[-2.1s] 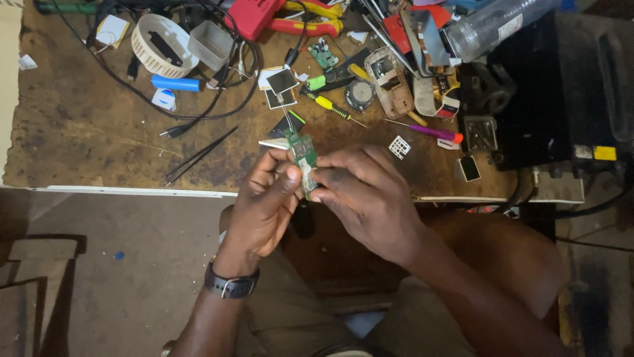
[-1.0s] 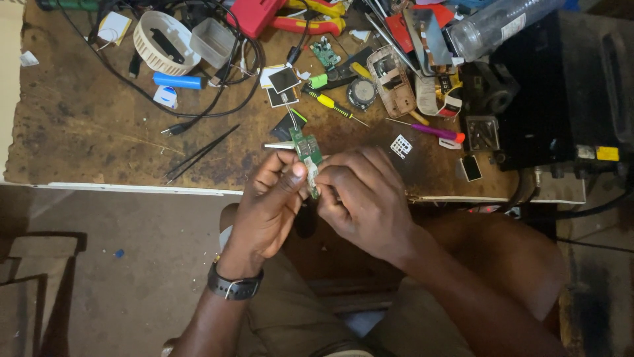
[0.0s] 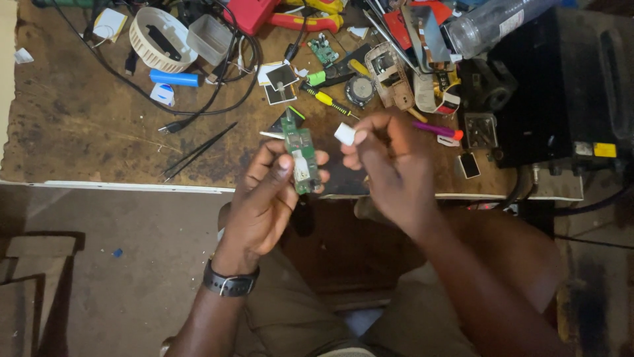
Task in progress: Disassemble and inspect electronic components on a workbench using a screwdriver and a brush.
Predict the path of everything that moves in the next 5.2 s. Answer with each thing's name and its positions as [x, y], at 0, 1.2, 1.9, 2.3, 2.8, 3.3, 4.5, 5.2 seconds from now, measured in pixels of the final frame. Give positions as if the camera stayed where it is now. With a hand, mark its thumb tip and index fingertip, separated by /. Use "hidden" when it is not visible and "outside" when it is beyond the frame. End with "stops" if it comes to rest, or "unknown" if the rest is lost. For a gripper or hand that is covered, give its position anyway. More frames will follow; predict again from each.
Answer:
green phone circuit board with screen: [300, 156] [169, 124] [189, 125] [246, 125] [307, 149] [317, 149] [313, 149] [318, 139]
small white square sticker: [345, 134] [207, 112] [217, 112] stops
left hand: [286, 161]/[296, 149] [165, 132]/[168, 133] [184, 134]/[186, 135] [250, 142]/[243, 131] [309, 163]/[299, 151] [324, 166]/[307, 145] [315, 172]/[310, 162] [312, 165]/[309, 144]
right hand: [367, 136]/[359, 138] [227, 109]/[210, 109] [226, 99]/[204, 103] [341, 104]/[323, 100] [314, 167]/[315, 162] [326, 161]/[331, 165] [310, 166]/[318, 152] [338, 142]/[336, 135]

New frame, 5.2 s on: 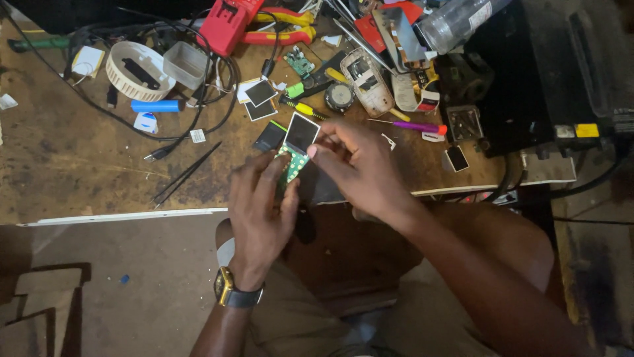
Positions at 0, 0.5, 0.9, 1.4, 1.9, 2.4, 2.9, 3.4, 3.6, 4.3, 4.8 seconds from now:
green phone circuit board with screen: [296, 151] [292, 167] [293, 166] [295, 153] [265, 142] [169, 145] [173, 151] stops
left hand: [294, 178]/[287, 157] [296, 177]/[290, 162] [294, 179]/[283, 165] [296, 178]/[277, 150] [262, 171]/[239, 149] [165, 178]/[154, 151] [294, 183]/[287, 152] [290, 178]/[276, 147] [288, 177]/[276, 146] [287, 181]/[274, 151] [288, 182]/[274, 152]
right hand: [315, 152]/[313, 146] [306, 171]/[303, 157] [298, 178]/[293, 159] [312, 156]/[316, 148] [323, 140]/[328, 108] [399, 40]/[394, 42] outside outside outside/[381, 2] outside outside

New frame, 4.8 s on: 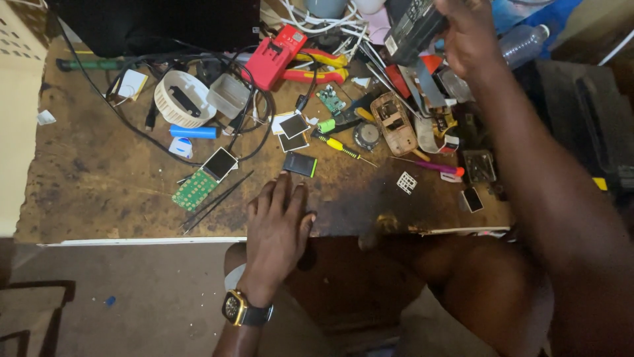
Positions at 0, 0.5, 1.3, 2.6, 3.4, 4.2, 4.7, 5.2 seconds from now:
black corded power adapter with inner metal shield: [416, 28] [434, 95] [453, 168] [393, 198] [384, 198] [389, 199] [392, 203] [395, 207]
black plastic adapter cover: [414, 28] [429, 95] [453, 165] [399, 197] [391, 195] [397, 199] [403, 202] [406, 207]
left hand: [314, 216]/[303, 187] [311, 215]/[302, 185] [316, 216]/[314, 198] [412, 242]/[396, 193] [402, 241]/[390, 190] [386, 231]/[386, 196] [398, 243]/[382, 190] [396, 246]/[373, 184]
right hand: [433, 0]/outside [494, 34]/[416, 46] [500, 119]/[431, 134] [413, 191]/[389, 166] [405, 196]/[383, 186] [394, 236]/[397, 172] [406, 238]/[405, 172] [397, 247]/[400, 177]

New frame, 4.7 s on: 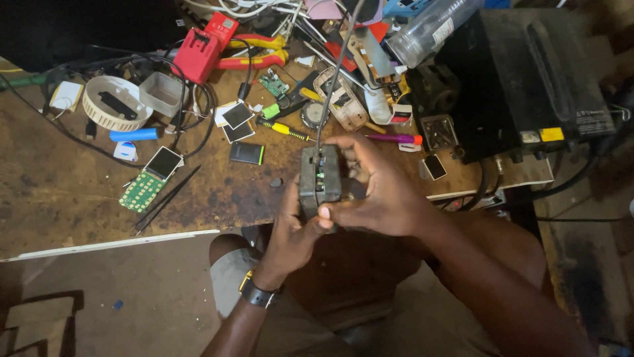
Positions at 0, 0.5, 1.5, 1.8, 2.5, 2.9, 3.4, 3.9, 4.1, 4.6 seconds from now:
black corded power adapter with inner metal shield: [320, 178] [324, 183] [302, 174] [327, 157] [356, 134] [347, 131] [333, 136] [336, 147] [338, 146] [343, 139]
black plastic adapter cover: [331, 177] [334, 181] [310, 174] [339, 154] [373, 126] [371, 114] [406, 90] [366, 101] [351, 97] [351, 97]
left hand: [330, 217]/[319, 168] [328, 221]/[308, 162] [293, 196]/[311, 174] [302, 168]/[326, 150] [337, 135]/[354, 132] [338, 134]/[345, 129] [299, 127]/[355, 130] [308, 137]/[359, 138] [317, 146]/[351, 136] [323, 164]/[338, 140]
right hand: [332, 212]/[325, 145] [325, 221]/[322, 152] [306, 237]/[325, 155] [318, 215]/[345, 157] [343, 174]/[362, 150] [348, 170]/[364, 131] [411, 121]/[396, 122] [380, 122]/[381, 115] [379, 135]/[383, 113] [342, 168]/[366, 129]

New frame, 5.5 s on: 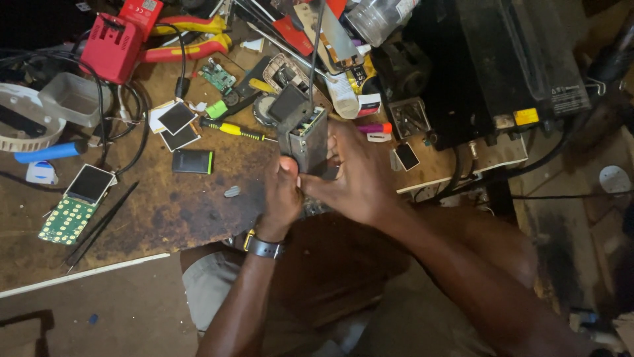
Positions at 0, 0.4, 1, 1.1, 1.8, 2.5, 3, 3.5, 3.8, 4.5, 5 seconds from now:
left hand: [282, 158]/[314, 143] [276, 150]/[314, 149] [273, 153]/[295, 138] [277, 152]/[296, 135] [270, 167]/[266, 108] [260, 161]/[261, 119] [264, 146]/[264, 108] [265, 148]/[272, 115] [296, 149]/[286, 114] [284, 135]/[304, 124] [282, 142]/[291, 112]
right hand: [297, 177]/[327, 143] [291, 174]/[325, 138] [298, 170]/[333, 134] [294, 169]/[327, 132] [307, 175]/[317, 120] [308, 170]/[314, 110] [310, 159]/[315, 107] [303, 165]/[308, 111] [306, 160]/[313, 109] [305, 171]/[322, 99] [303, 187]/[319, 102]

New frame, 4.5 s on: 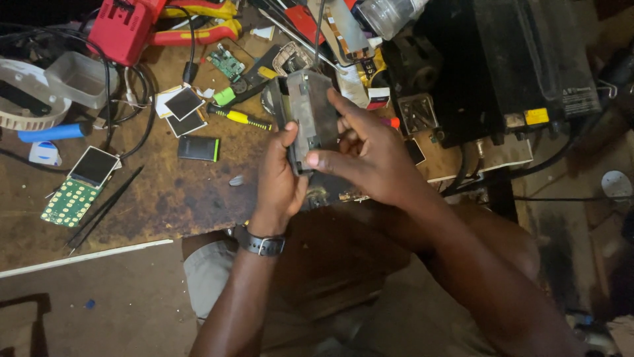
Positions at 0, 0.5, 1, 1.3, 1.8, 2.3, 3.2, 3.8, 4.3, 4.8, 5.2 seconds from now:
black corded power adapter with inner metal shield: [308, 121] [302, 124] [308, 132] [309, 132] [312, 136] [314, 137] [318, 127] [308, 128] [314, 144] stops
left hand: [292, 126]/[312, 116] [291, 133]/[300, 103] [301, 142]/[305, 107] [301, 142]/[305, 108] [301, 144]/[305, 112] [303, 145]/[311, 116] [315, 148]/[318, 128] [302, 153]/[307, 133] [287, 151]/[311, 134] [288, 150]/[318, 132] [288, 151]/[317, 132]
right hand: [314, 163]/[332, 91] [311, 179]/[330, 93] [312, 197]/[326, 84] [316, 196]/[329, 81] [313, 203]/[332, 84] [315, 200]/[335, 89] [319, 138]/[343, 115] [314, 155]/[340, 109] [319, 153]/[338, 126] [324, 157]/[348, 134] [323, 153]/[345, 133]

